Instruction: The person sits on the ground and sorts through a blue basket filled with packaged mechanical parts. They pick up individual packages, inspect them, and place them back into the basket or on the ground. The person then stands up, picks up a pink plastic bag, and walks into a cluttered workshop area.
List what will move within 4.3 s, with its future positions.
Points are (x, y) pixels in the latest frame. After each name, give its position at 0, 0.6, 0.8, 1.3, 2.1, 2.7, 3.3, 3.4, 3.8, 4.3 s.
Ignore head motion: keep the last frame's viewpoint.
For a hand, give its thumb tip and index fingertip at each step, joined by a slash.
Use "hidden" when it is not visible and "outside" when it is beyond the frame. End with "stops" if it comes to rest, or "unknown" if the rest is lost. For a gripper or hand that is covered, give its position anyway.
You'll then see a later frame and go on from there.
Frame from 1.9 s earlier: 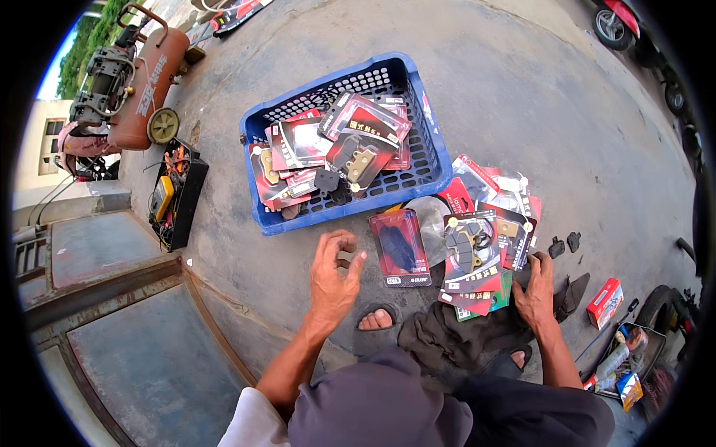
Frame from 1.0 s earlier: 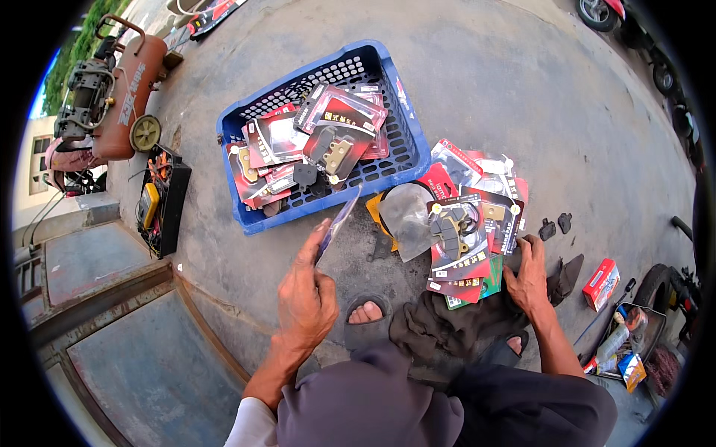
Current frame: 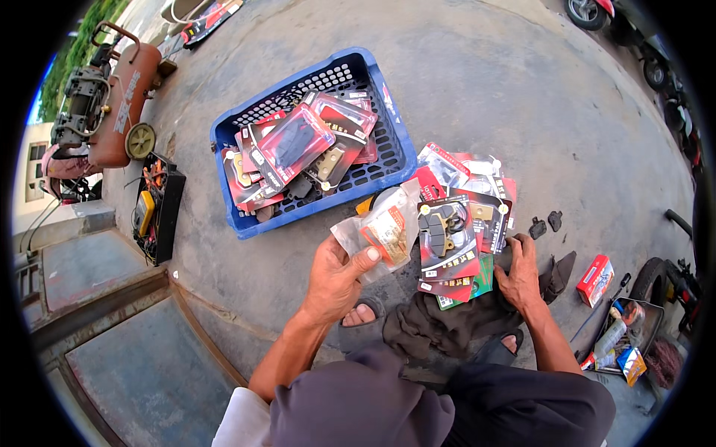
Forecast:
clear plastic parts pouch: (380, 231) (496, 248) (496, 247) (492, 251) (298, 117) stops
red and yellow pack with round window: (425, 184) (425, 184) (425, 184) (425, 184) (425, 184) (425, 184) (396, 240) (383, 236) (323, 151) (323, 151)
red-black card of large brake pads: (446, 235) (446, 235) (446, 235) (446, 235) (446, 235) (446, 235) (463, 217) (472, 177) (468, 111) (459, 100)
single dark brake pad: hidden hidden hidden hidden (371, 248) (302, 190) (302, 190) (302, 190) hidden hidden
left hand: (379, 249)/(375, 219) (448, 272)/(474, 254) (468, 272)/(460, 221) (474, 265)/(465, 250) (372, 265)/(360, 242) (375, 244)/(357, 203) (357, 265)/(359, 234) (335, 263)/(329, 230) (433, 225)/(428, 170) (457, 131)/(445, 107)
right hand: (500, 268)/(511, 240) (509, 253)/(484, 232) (527, 249)/(501, 227) (514, 256)/(497, 245) (488, 261)/(485, 245) (474, 270)/(488, 237) (483, 265)/(480, 253) (479, 264)/(477, 254) (470, 273)/(474, 253) (474, 287)/(477, 266)

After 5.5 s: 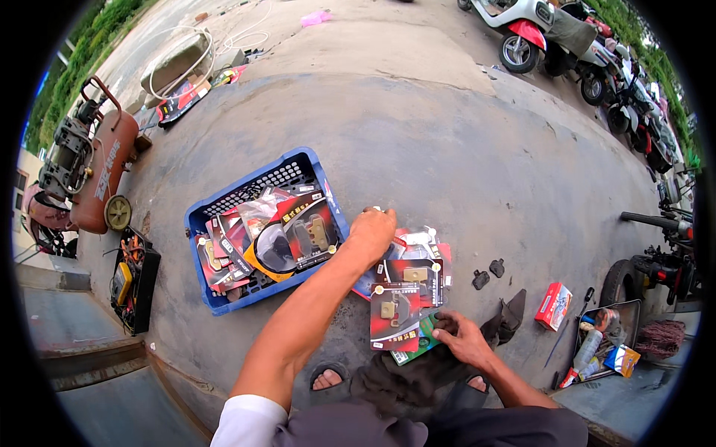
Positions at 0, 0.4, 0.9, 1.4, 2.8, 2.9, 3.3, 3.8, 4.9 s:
loose grey and brass brake pad: (375, 210) (345, 209) (330, 248) stops
red-black card of small brake pads: (394, 316) (394, 316) (394, 312) (305, 267) hidden hidden hidden hidden hidden
blue blister pack: (374, 274) (374, 274) (374, 274) (374, 274) (376, 254) (372, 254) (408, 316) (398, 305) (295, 211)
left hand: (390, 235)/(384, 216) (320, 212)/(325, 199) (388, 327)/(373, 321) (281, 282)/(268, 258) (367, 293)/(373, 263) (361, 286)/(368, 260) (385, 336)/(400, 324) (376, 331)/(391, 321) (404, 300)/(388, 260)
right hand: (436, 332)/(440, 316) (436, 332)/(439, 317) (431, 333)/(436, 317) (443, 311)/(448, 300) (442, 306)/(438, 309) (444, 309)/(440, 313) (447, 303)/(432, 294) (433, 315)/(429, 286) (457, 276)/(455, 271)

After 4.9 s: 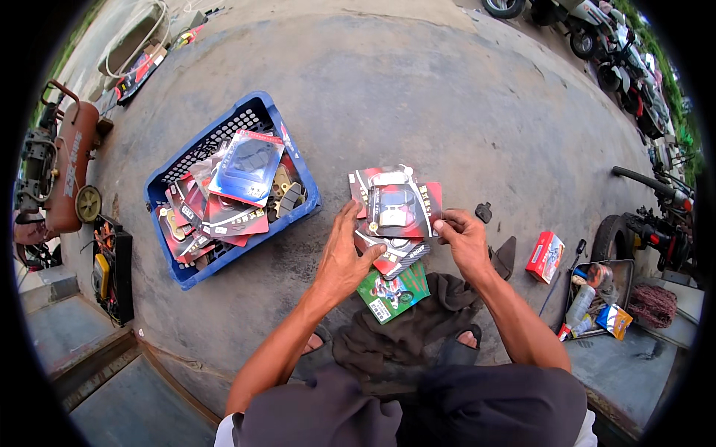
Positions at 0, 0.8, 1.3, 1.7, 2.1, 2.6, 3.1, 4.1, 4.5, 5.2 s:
red-black brake pad card with white swoosh: (397, 209) (209, 197) (195, 210) hidden hidden hidden hidden hidden hidden hidden
brake pad card with gold pad: (386, 245) (392, 226) (389, 242) (203, 208) (185, 203) (185, 203) (185, 203) (185, 203) hidden hidden
red-orange brake pad blister pack: (401, 261) (401, 261) (393, 248) (388, 239) (392, 254) (364, 251) (348, 250) (214, 192) stops
dark red brake pad card: (378, 179) (378, 179) (378, 179) (378, 179) (378, 179) (378, 179) (378, 179) (378, 179) (389, 185) (247, 183)
left hand: (379, 250)/(357, 207) (219, 237)/(203, 209) (364, 251)/(351, 221) (201, 228)/(181, 207) (371, 260)/(345, 235) (330, 252)/(327, 232) (310, 251)/(309, 229) (380, 293)/(371, 276) (382, 209)/(375, 168) (247, 199)/(221, 172)
right hand: (438, 221)/(435, 216) (428, 222)/(443, 197) (425, 233)/(420, 222) (418, 242)/(421, 229) (427, 262)/(424, 247) (416, 263)/(414, 246) (412, 267)/(410, 253) (414, 280)/(417, 263) (418, 281)/(419, 264) (429, 307)/(436, 276)

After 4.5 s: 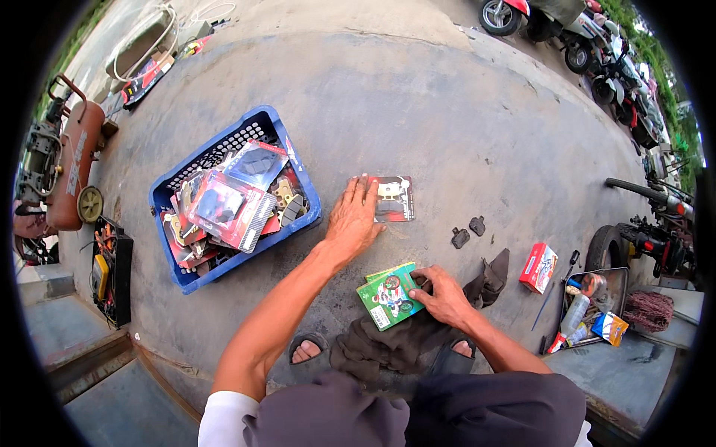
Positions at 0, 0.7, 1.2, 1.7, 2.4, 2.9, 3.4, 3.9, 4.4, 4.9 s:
dark red brake pad card: (386, 199) (253, 193) (264, 184) stops
green motorcycle-print boxes: (392, 296) (391, 296) (402, 289) (347, 241) stops
dark rag: (397, 346) (397, 346) (408, 341) (411, 346) (440, 313) (415, 334) (418, 311) (434, 309) (415, 309) (406, 319)
left hand: (379, 223)/(373, 184) (251, 208)/(228, 181) (391, 321)/(402, 271) (377, 306)/(375, 249) (390, 286)/(429, 295) (417, 300)/(430, 301) (420, 329)/(434, 302) (444, 341)/(446, 303) (425, 337)/(449, 311) (397, 325)/(391, 305)
right hand: (413, 293)/(415, 276) (425, 317)/(431, 287) (436, 335)/(432, 307) (434, 328)/(414, 318) (441, 266)/(434, 271) (413, 290)/(411, 288) (425, 278)/(415, 283) (447, 278)/(419, 284) (422, 298)/(412, 287) (473, 238)/(487, 220)

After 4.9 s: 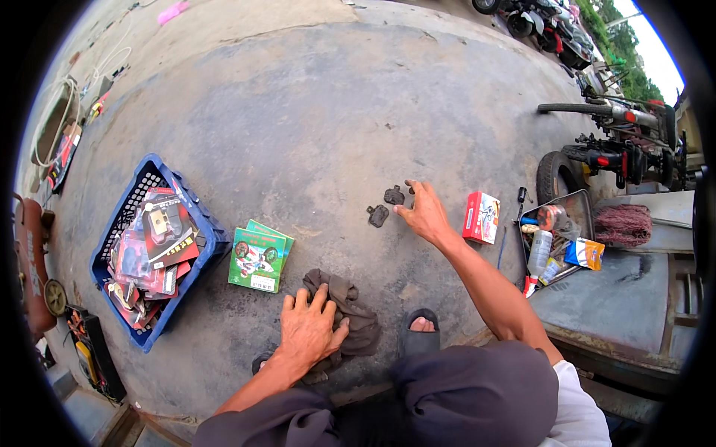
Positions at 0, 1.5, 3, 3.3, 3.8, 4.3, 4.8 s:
pair of worn black brake pads: (386, 206) (377, 213) (403, 168) (409, 269) (406, 421) (550, 20) hidden
left hand: (341, 322)/(329, 305) (343, 315)/(334, 300) (368, 325)/(364, 312) (363, 327)/(364, 312) (352, 335)/(346, 303) outside (86, 110)/(88, 133)
right hand: (397, 209)/(408, 186) (387, 230)/(376, 204) (439, 170)/(386, 160) (518, 266)/(445, 232) (395, 435)/(397, 387) (683, 317)/(667, 297) unknown

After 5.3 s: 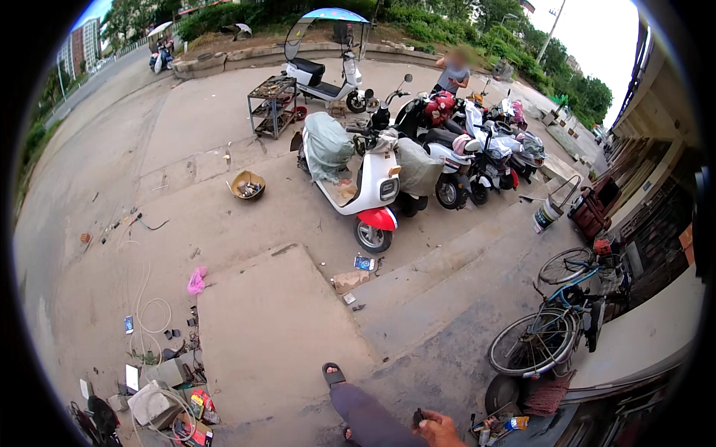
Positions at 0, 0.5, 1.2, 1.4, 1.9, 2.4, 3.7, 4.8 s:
pair of worn black brake pads: (420, 419) (330, 327) (263, 259) (255, 258) (235, 256) (215, 253) (278, 208) (353, 207)
pink plastic bag: (197, 280) (197, 280) (197, 280) (197, 280) (204, 278) (206, 237) (279, 189) (364, 236)
left hand: (273, 426)/(273, 427) (251, 415)/(254, 419) (203, 321)/(202, 321) (205, 307)/(203, 306) (208, 291)/(206, 292) (199, 237)/(199, 238) (255, 196)/(259, 195) (337, 245)/(358, 248)
right hand: (421, 421)/(416, 415) (334, 333)/(333, 329) (260, 260)/(263, 265) (258, 268)/(263, 270) (239, 274)/(243, 283) (210, 248)/(222, 258) (278, 213)/(277, 208) (346, 210)/(360, 203)

